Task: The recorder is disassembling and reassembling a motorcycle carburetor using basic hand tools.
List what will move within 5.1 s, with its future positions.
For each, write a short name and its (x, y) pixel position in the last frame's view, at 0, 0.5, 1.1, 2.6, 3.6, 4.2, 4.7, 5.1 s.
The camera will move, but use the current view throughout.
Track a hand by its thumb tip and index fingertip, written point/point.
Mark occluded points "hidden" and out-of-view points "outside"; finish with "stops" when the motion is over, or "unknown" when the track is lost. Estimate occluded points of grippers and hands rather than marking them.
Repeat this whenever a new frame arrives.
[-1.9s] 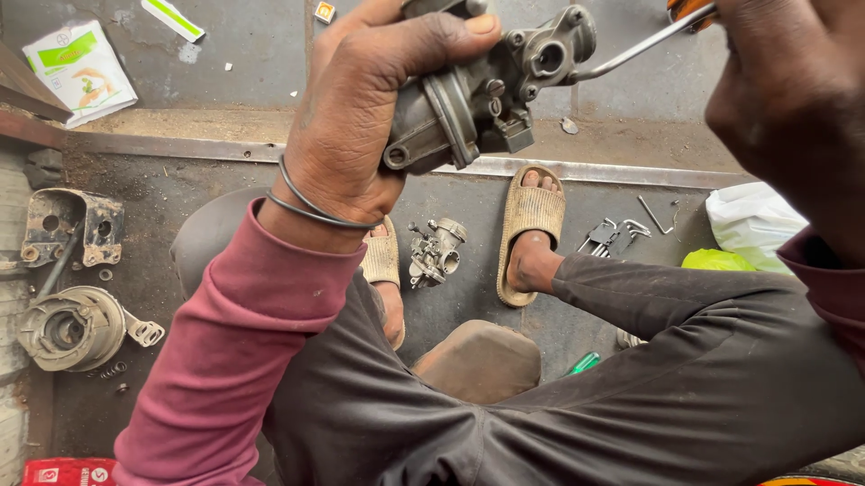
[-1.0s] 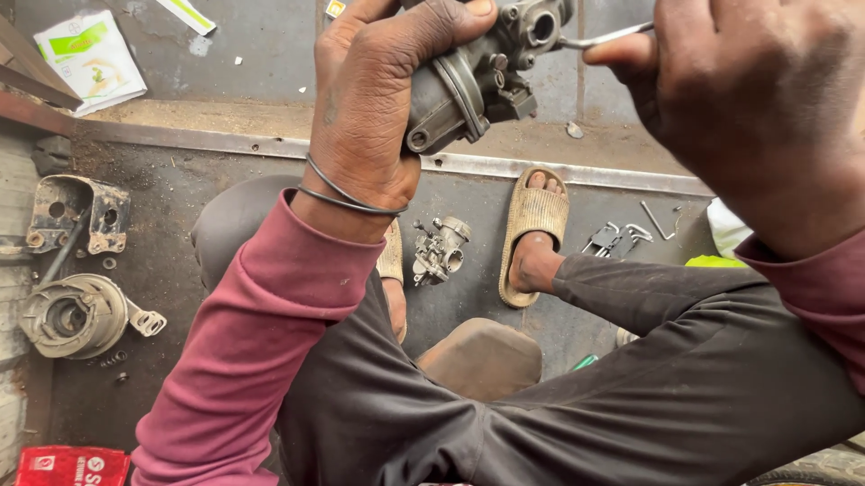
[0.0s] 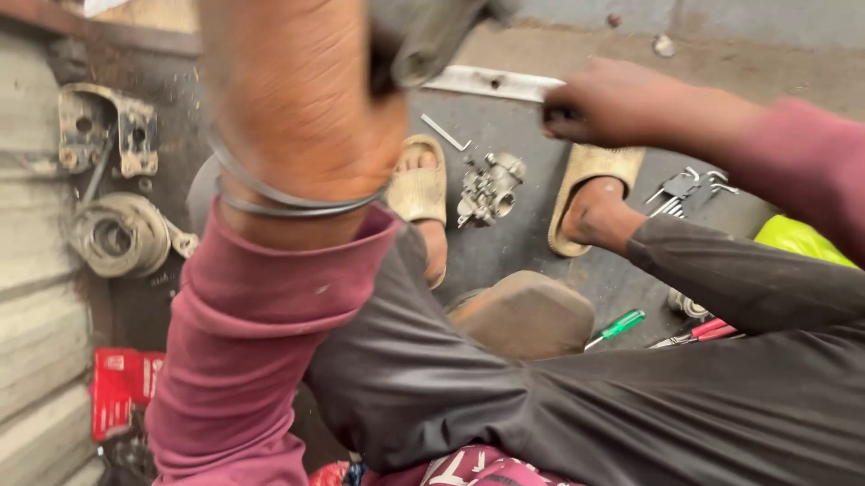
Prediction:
gray carburetor with float bowl and lever: (426, 34) outside outside outside outside outside outside outside
small silver hex key: (446, 134) hidden hidden outside hidden hidden hidden (490, 127)
left hand: (392, 56)/(398, 12) outside outside outside outside outside outside (525, 4)/outside
right hand: (542, 128)/(548, 121) (390, 130)/(388, 106) (420, 121)/(425, 112) outside outside outside outside (510, 6)/outside

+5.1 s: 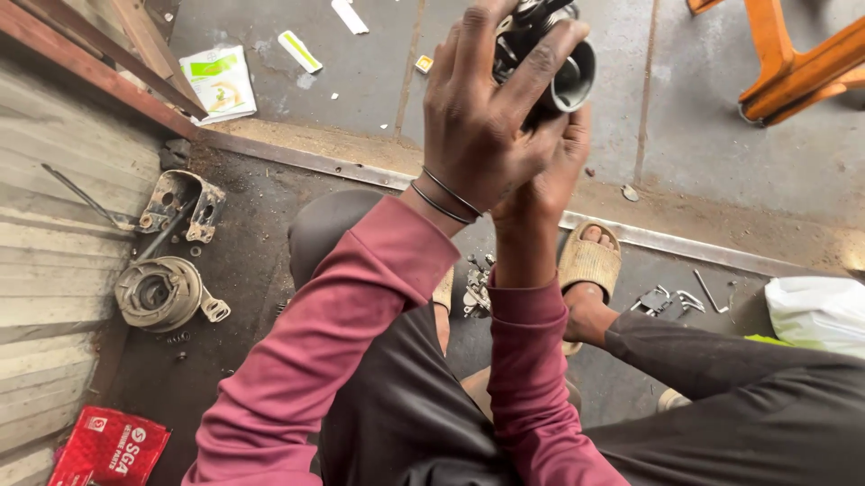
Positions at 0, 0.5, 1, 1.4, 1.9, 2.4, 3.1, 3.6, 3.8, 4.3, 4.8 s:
gray carburetor with float bowl and lever: (543, 61) (556, 79) (532, 80) (574, 107) (618, 170) (626, 198) (643, 212) (668, 245) (656, 208) (650, 232) (638, 228)
small silver hex key: (571, 100) (591, 150) (603, 181) (532, 242) stops
left hand: (556, 100)/(567, 25) (572, 114)/(586, 49) (550, 109)/(495, 20) (558, 138)/(608, 73) (594, 204)/(681, 274) (597, 240)/(670, 275) (616, 261)/(688, 286) (640, 200)/(676, 129) (610, 190)/(651, 122) (629, 213)/(675, 147) (606, 217)/(653, 141)
right hand: (547, 102)/(551, 66) (566, 122)/(566, 92) (618, 141)/(603, 152) (567, 208)/(571, 200) (691, 202)/(709, 89) (707, 189)/(684, 127) (703, 260)/(780, 219) (692, 320)/(832, 312) (667, 313)/outside (774, 329)/(826, 168) (615, 328)/(831, 167)

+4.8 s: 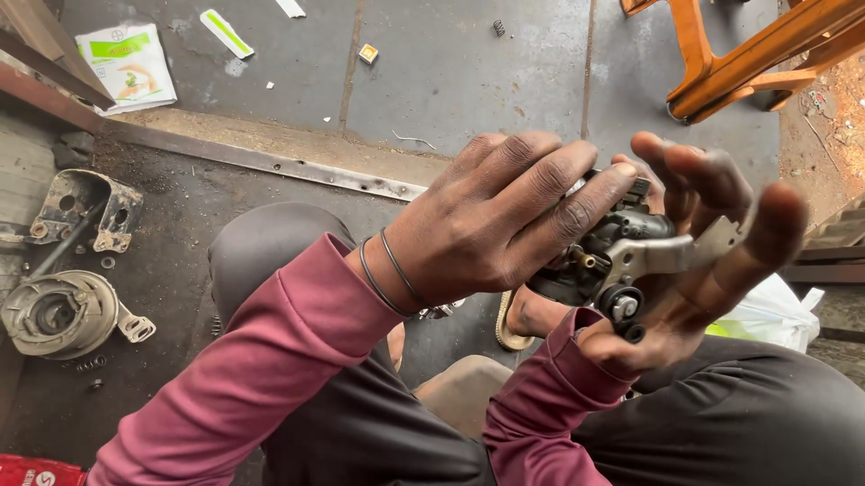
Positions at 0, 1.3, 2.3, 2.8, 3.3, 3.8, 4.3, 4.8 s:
gray carburetor with float bowl and lever: (605, 257) (619, 203) (561, 168) (567, 175) (566, 186) (547, 183) (527, 201) (525, 201)
left hand: (571, 244)/(620, 167) (576, 215)/(646, 229) (534, 190)/(589, 129) (529, 181)/(587, 142) (545, 220)/(612, 162) (550, 223)/(571, 96) (467, 110)/(536, 124) (490, 117)/(546, 146)
right hand: (584, 360)/(793, 196) (707, 282)/(778, 183) (661, 166)/(632, 106) (667, 176)/(662, 88) (641, 138)/(627, 104) (617, 119)/(569, 90) (492, 123)/(518, 115) (482, 116)/(483, 54)

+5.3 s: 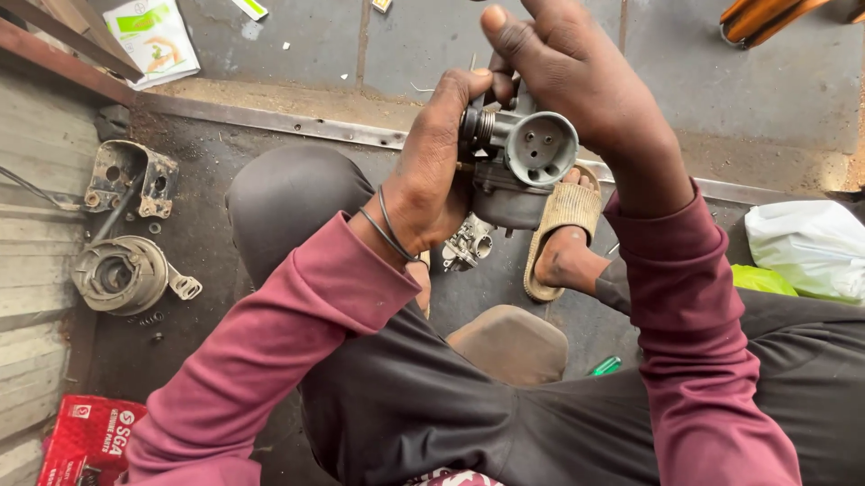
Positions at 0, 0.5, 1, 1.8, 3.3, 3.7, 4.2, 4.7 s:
gray carburetor with float bowl and lever: (518, 159) (526, 159) (536, 159) (515, 162) (568, 58) (565, 75) (571, 80) (588, 95)
left hand: (477, 69)/(509, 97) (481, 71)/(545, 96) (486, 76)/(529, 88) (468, 63)/(518, 87) (508, 79)/(528, 51) (509, 93)/(522, 56) (512, 104)/(525, 68) (574, 122)/(564, 99)
right hand: (484, 28)/outside (497, 23)/(462, 29) (501, 27)/(459, 23) (479, 45)/(460, 37) (599, 139)/outside (608, 96)/outside (638, 8)/(576, 59) outside/(593, 116)

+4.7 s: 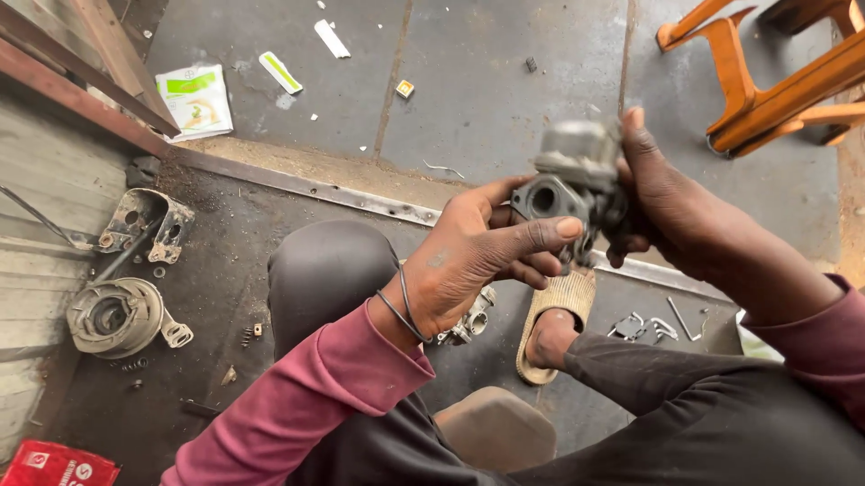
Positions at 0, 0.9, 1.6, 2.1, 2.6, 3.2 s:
gray carburetor with float bowl and lever: (574, 189) (550, 171) (587, 167) (753, 429) outside outside
left hand: (559, 216)/(554, 190) (512, 167)/(537, 186) (556, 186)/(558, 179) (524, 374)/(534, 373) (521, 394)/(520, 389) (478, 340)/(481, 331)
right hand: (636, 109)/(579, 204) (591, 162)/(560, 195) (634, 167)/(616, 186) (736, 443)/(775, 450) outside outside

